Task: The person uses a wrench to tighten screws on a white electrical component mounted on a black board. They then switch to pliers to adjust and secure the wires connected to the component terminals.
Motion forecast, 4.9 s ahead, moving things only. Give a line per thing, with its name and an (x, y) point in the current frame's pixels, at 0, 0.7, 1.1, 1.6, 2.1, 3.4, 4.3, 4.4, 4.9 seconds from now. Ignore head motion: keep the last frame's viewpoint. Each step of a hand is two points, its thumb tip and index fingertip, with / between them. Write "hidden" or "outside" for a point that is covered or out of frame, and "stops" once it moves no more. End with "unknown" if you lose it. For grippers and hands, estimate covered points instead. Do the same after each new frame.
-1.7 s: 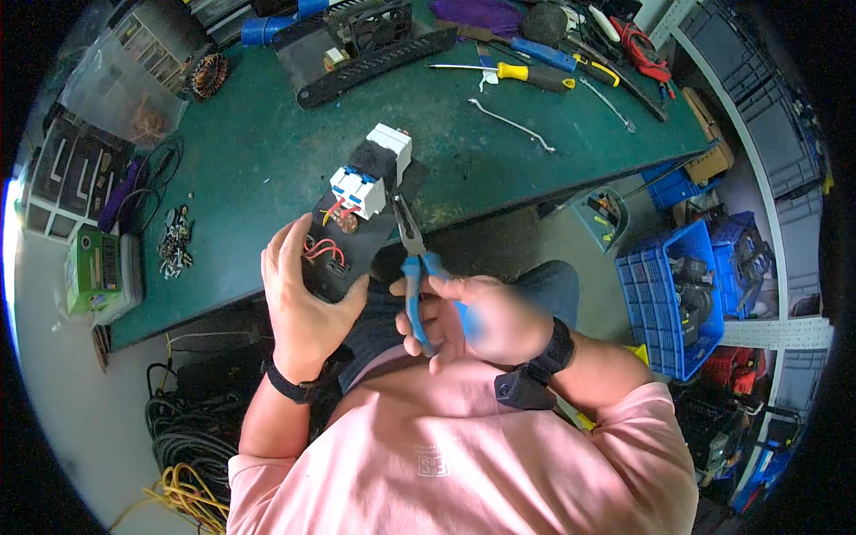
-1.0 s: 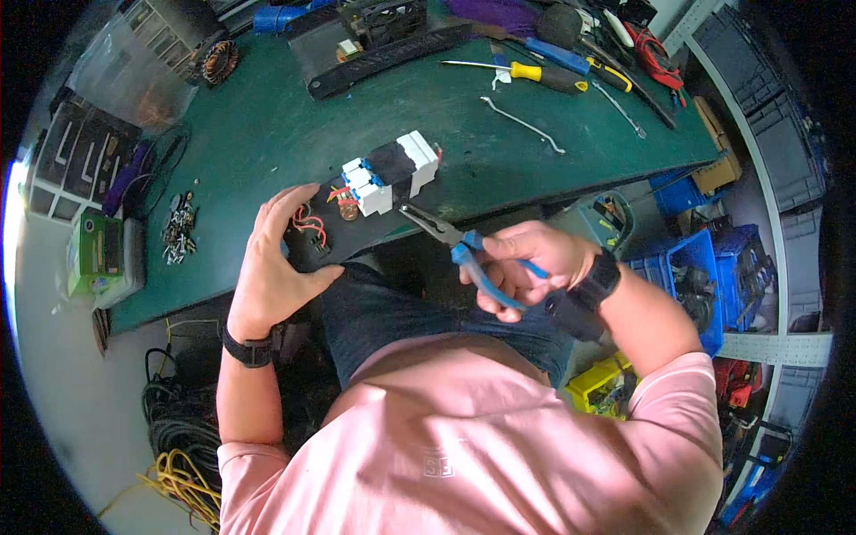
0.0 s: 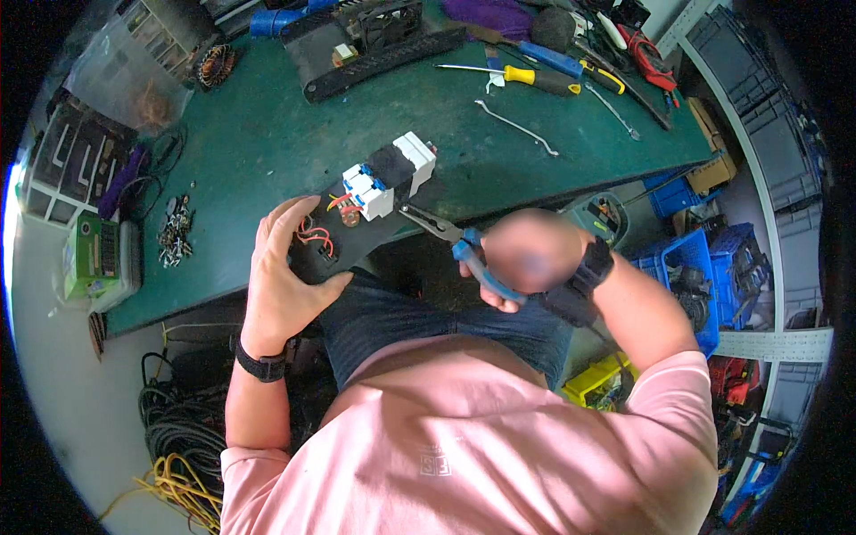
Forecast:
black board with white circuit breaker: (366, 203) (366, 204) (365, 203) (364, 201) (364, 201) (349, 182) (352, 184) stops
blue-handled needle-nose pliers: (464, 243) (464, 249) (435, 270) (445, 254) (459, 262) (438, 287) (391, 282) (389, 286) (391, 275)
left hand: (335, 275)/(313, 201) (335, 275)/(312, 200) (340, 278)/(314, 206) (342, 281)/(315, 210) (333, 278)/(309, 197) (322, 217)/(313, 147) (337, 214)/(311, 157) (337, 215)/(310, 159) (344, 219)/(316, 159)
right hand: (485, 234)/(465, 273) (484, 243)/(465, 276) (454, 272)/(423, 296) (462, 259)/(449, 288) (483, 273)/(454, 289) (452, 307)/(427, 302) (398, 296)/(373, 311) (399, 299)/(374, 314) (401, 288)/(377, 308)

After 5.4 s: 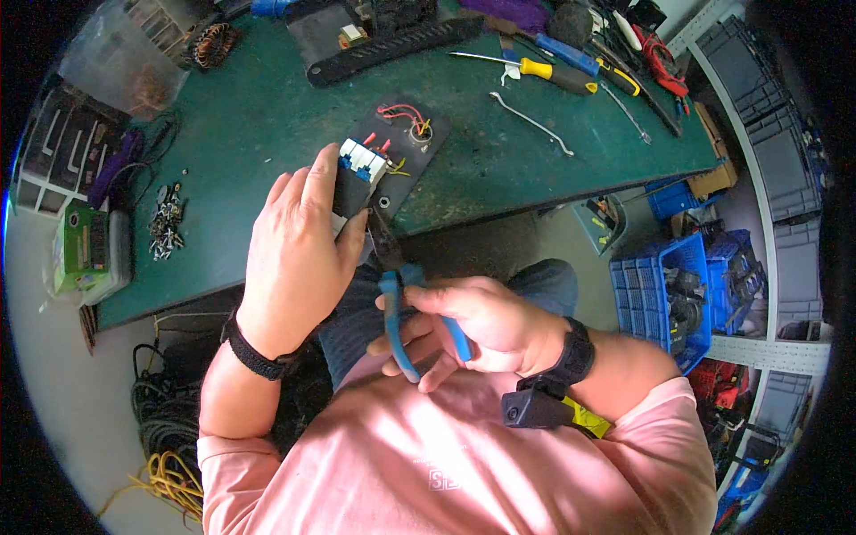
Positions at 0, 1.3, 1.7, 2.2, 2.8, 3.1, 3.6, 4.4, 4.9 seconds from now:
blue-handled needle-nose pliers: (399, 277) (405, 275) (415, 268) (428, 248) (394, 283) (401, 280) (411, 270) (418, 276) (432, 267)
left hand: (352, 215)/(330, 147) (370, 211)/(340, 141) (372, 214)/(342, 140) (366, 217)/(345, 145) (360, 210)/(338, 142) (361, 210)/(334, 143) (351, 212)/(318, 145) (353, 213)/(328, 151) (359, 214)/(335, 150)
right hand: (411, 286)/(379, 315) (429, 264)/(401, 324) (436, 256)/(416, 316) (438, 236)/(444, 295) (407, 282)/(377, 325) (409, 277)/(390, 327) (414, 269)/(411, 313) (427, 275)/(408, 320) (429, 268)/(439, 313)

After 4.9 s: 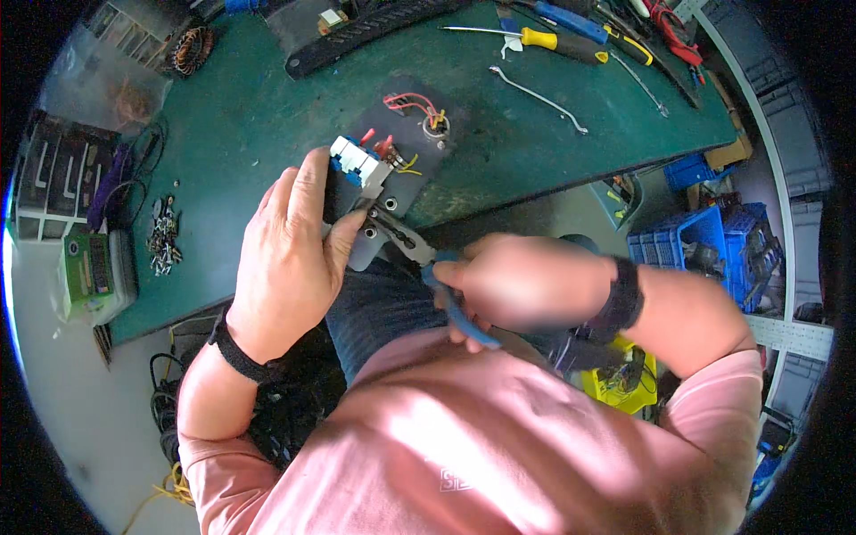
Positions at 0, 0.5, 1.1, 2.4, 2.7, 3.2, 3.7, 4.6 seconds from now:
blue-handled needle-nose pliers: (437, 266) (434, 277) (454, 247) (461, 234) (452, 265) (465, 238) (446, 269) (458, 253)
right hand: (432, 268)/(447, 314) (439, 280)/(434, 316) (451, 251)/(470, 291) (462, 245)/(489, 277) (453, 268)/(459, 302) (462, 248)/(486, 277) (446, 273)/(449, 305) (458, 261)/(470, 288)

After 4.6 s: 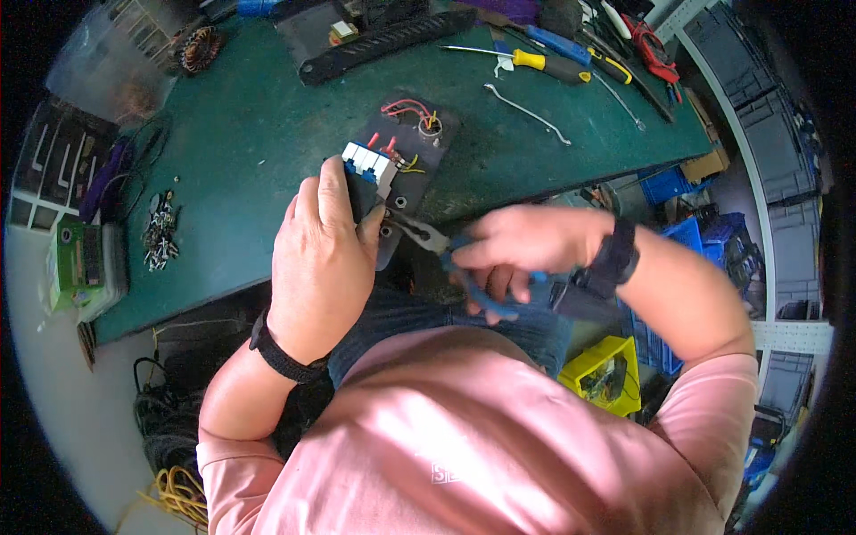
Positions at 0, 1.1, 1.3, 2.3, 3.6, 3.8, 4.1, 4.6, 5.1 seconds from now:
black board with white circuit breaker: (376, 173) (375, 171) (377, 175) (374, 182) (397, 140) (400, 136) (405, 137) (409, 140) (393, 140)
blue-handled needle-nose pliers: (453, 251) (466, 255) (497, 247) (552, 214) (517, 178) (515, 178) (516, 183) (515, 192) (525, 171)
left hand: (368, 214)/(333, 156) (365, 213)/(331, 153) (354, 225)/(305, 157) (405, 303)/(412, 303) (358, 209)/(369, 235) (369, 211)/(363, 251) (365, 210)/(376, 238) (366, 211)/(376, 242) (363, 210)/(370, 243)
right hand: (455, 258)/(464, 286) (469, 275)/(480, 291) (496, 268)/(490, 283) (548, 264)/(525, 236) (584, 203)/(553, 172) (558, 192)/(561, 178) (567, 192)/(566, 179) (551, 223)/(558, 189) (568, 177)/(571, 162)

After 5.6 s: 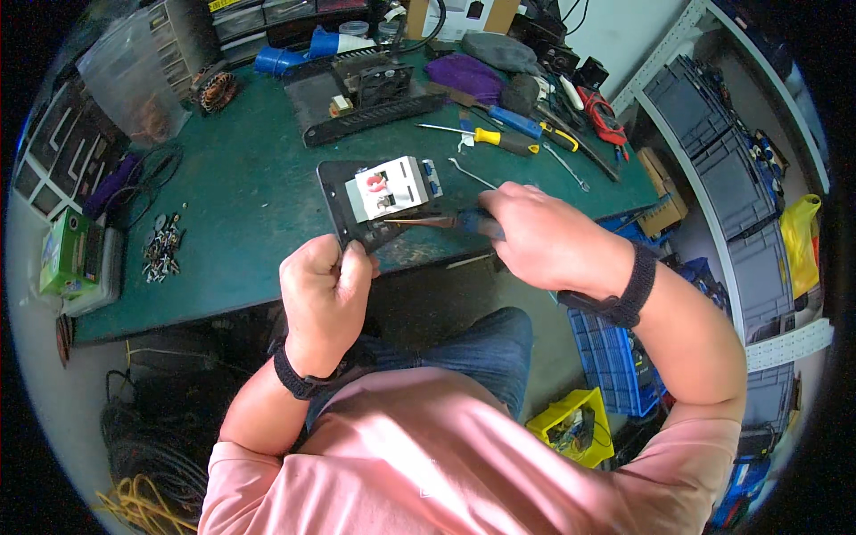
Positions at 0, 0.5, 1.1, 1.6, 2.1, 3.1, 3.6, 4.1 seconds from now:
blue-handled needle-nose pliers: (469, 221) (467, 229) (467, 249) (471, 244) (465, 242) (455, 207) (462, 232) (453, 249)
left hand: (353, 245)/(353, 274) (352, 246)/(357, 273) (362, 257)/(367, 276) (355, 252)/(362, 276) (356, 252)/(362, 278) (356, 253)/(373, 270) (350, 246)/(366, 267) (357, 255)/(369, 277)
right hand: (505, 230)/(502, 220) (502, 235)/(501, 225) (511, 264)/(510, 249) (516, 255)/(509, 237) (508, 257)/(503, 236) (478, 192)/(469, 167) (488, 238)/(490, 221) (483, 259)/(486, 242)

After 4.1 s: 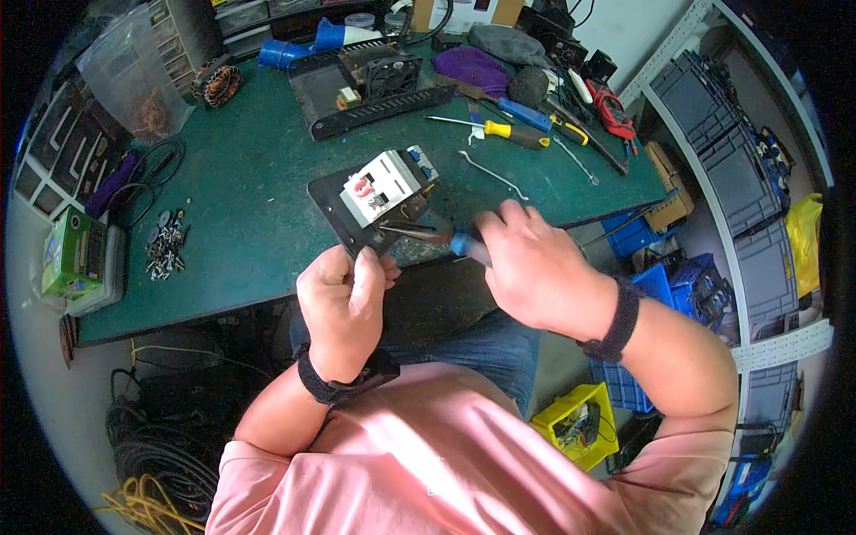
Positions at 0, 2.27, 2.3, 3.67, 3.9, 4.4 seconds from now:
black board with white circuit breaker: (374, 194) (372, 207) (375, 207) (369, 205) (355, 200) (350, 196)
blue-handled needle-nose pliers: (464, 243) (460, 215) (458, 207) (457, 239) (432, 201) (417, 183)
left hand: (366, 251)/(379, 273) (373, 261)/(393, 269) (373, 262)/(393, 269) (372, 262)/(390, 271) (368, 264)/(387, 273) (331, 263)/(356, 266)
right hand: (495, 254)/(498, 237) (480, 215)/(473, 196) (479, 203)/(466, 182) (478, 238)/(478, 224) (461, 194)/(447, 177) (443, 167)/(423, 150)

